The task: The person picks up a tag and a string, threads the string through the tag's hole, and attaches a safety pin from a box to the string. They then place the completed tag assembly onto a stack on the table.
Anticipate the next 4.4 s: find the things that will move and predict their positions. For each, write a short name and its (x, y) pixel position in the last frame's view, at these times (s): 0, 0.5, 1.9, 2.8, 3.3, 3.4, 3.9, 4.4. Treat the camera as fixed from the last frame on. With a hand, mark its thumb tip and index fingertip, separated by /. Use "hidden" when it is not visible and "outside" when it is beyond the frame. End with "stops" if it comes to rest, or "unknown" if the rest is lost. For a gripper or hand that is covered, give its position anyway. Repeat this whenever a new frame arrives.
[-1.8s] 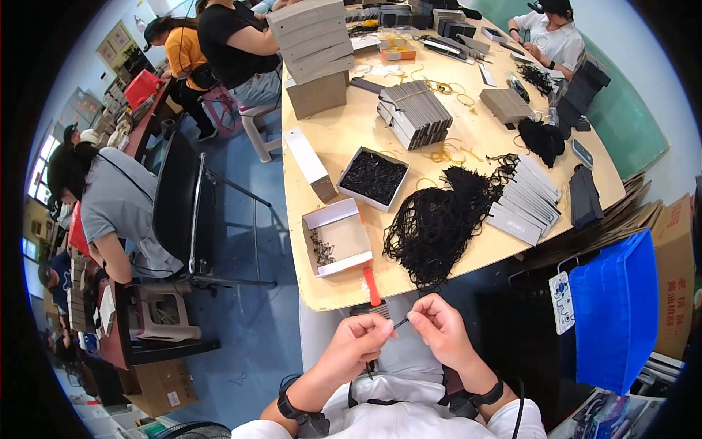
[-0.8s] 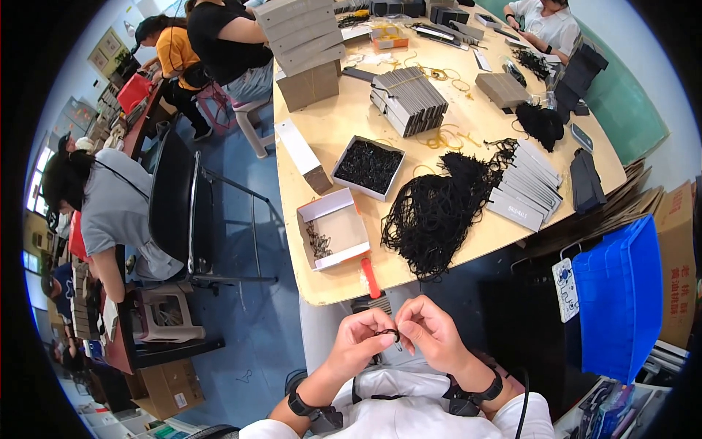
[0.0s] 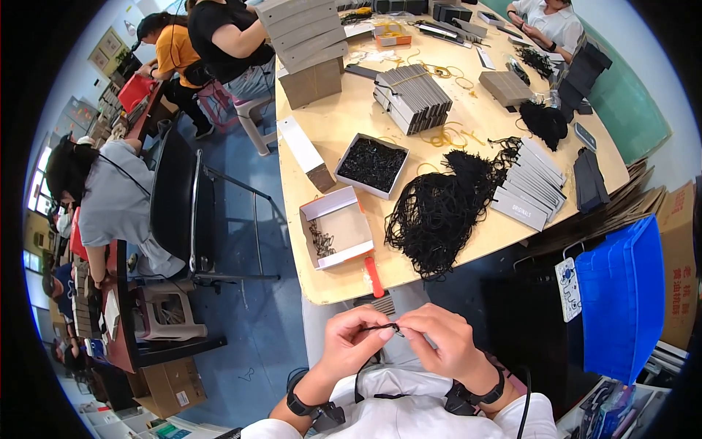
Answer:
black string: (388, 326) (385, 316) (395, 314) (395, 316) (397, 315) stops
left hand: (389, 333)/(389, 324) (388, 322)/(384, 318) (387, 315)/(389, 317) (392, 318)/(394, 313) stops
right hand: (403, 328)/(404, 321) (403, 319)/(403, 314) (410, 317)/(400, 303) (410, 317)/(404, 308) (410, 317)/(407, 309) (409, 316)/(408, 308) (409, 316)/(408, 308) (400, 323)/(396, 305)

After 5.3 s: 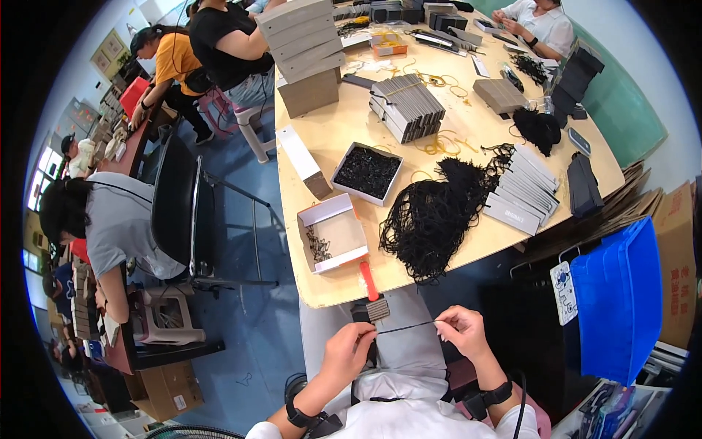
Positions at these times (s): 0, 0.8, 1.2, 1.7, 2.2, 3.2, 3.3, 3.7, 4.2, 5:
black string: (405, 327) (399, 328) (405, 311) (395, 321) (388, 322) (392, 336) (398, 335) (398, 345) stops
left hand: (373, 334)/(371, 331) (360, 329)/(371, 329) (378, 330)/(378, 329) (368, 328)/(375, 324) (373, 327)/(373, 322) (374, 332)/(370, 331) (376, 336)/(372, 334) (388, 353)/(388, 348) (399, 347)/(400, 327) (400, 349)/(396, 321)
right hand: (437, 325)/(437, 323) (421, 334)/(422, 330) (432, 311)/(433, 312) (408, 323)/(409, 322) (398, 326)/(398, 326) (408, 336)/(403, 335) (414, 340)/(408, 337) (411, 352)/(408, 346) (410, 340)/(426, 334) (388, 359)/(391, 334)

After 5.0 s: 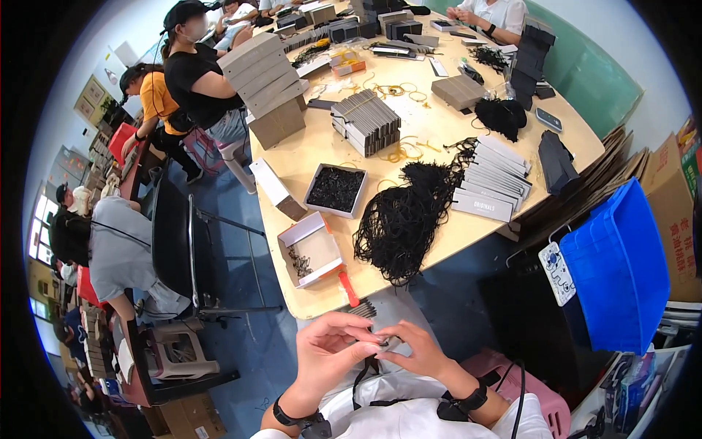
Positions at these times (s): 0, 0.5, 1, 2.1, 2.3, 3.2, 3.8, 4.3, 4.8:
gray paper tag: (394, 344) (449, 248) (473, 201) (482, 205) stops
small safety pin: hidden hidden hidden hidden (316, 251) (327, 265) (334, 271) (338, 278) hidden
left hand: (376, 346)/(368, 320) (363, 241)/(351, 223) (296, 251)/(295, 246) (310, 255)/(308, 252) (312, 260)/(310, 255) (324, 273)/(317, 263) (330, 278)/(326, 265) (332, 281)/(331, 273) (335, 286)/(331, 280)
right hand: (379, 361)/(379, 337) (463, 266)/(464, 243) (492, 215)/(486, 189) (343, 263)/(340, 256) (358, 257)/(350, 245) (343, 272)/(337, 258) (343, 269)/(341, 264) (344, 274)/(340, 274) (339, 279)/(335, 278)

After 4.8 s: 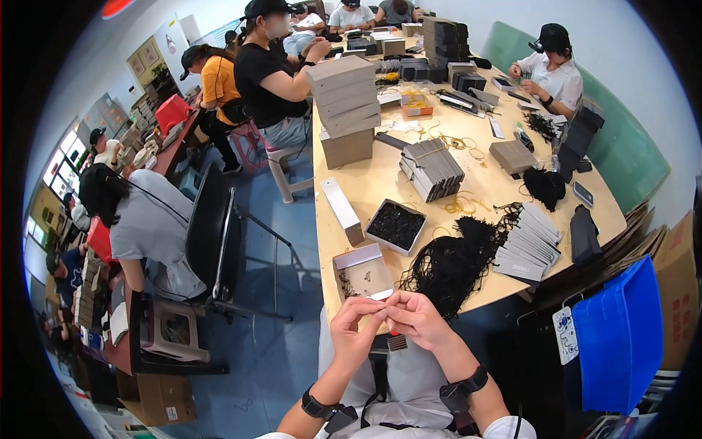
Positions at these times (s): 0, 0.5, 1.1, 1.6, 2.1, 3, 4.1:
black string: hidden (410, 301) (401, 331) (403, 349) (424, 350) (412, 356) (410, 374)
left hand: (383, 313)/(381, 307) (372, 328)/(370, 328) (387, 327)/(389, 326) (394, 340)/(392, 340) (406, 351)/(404, 349) (409, 374)/(409, 370) (414, 366)/(417, 368)
right hand: (390, 308)/(385, 306) (438, 281)/(433, 282) (421, 356)/(422, 352) (414, 362)/(414, 358) (451, 312)/(452, 311) (418, 347)/(414, 341) (418, 366)/(415, 359)

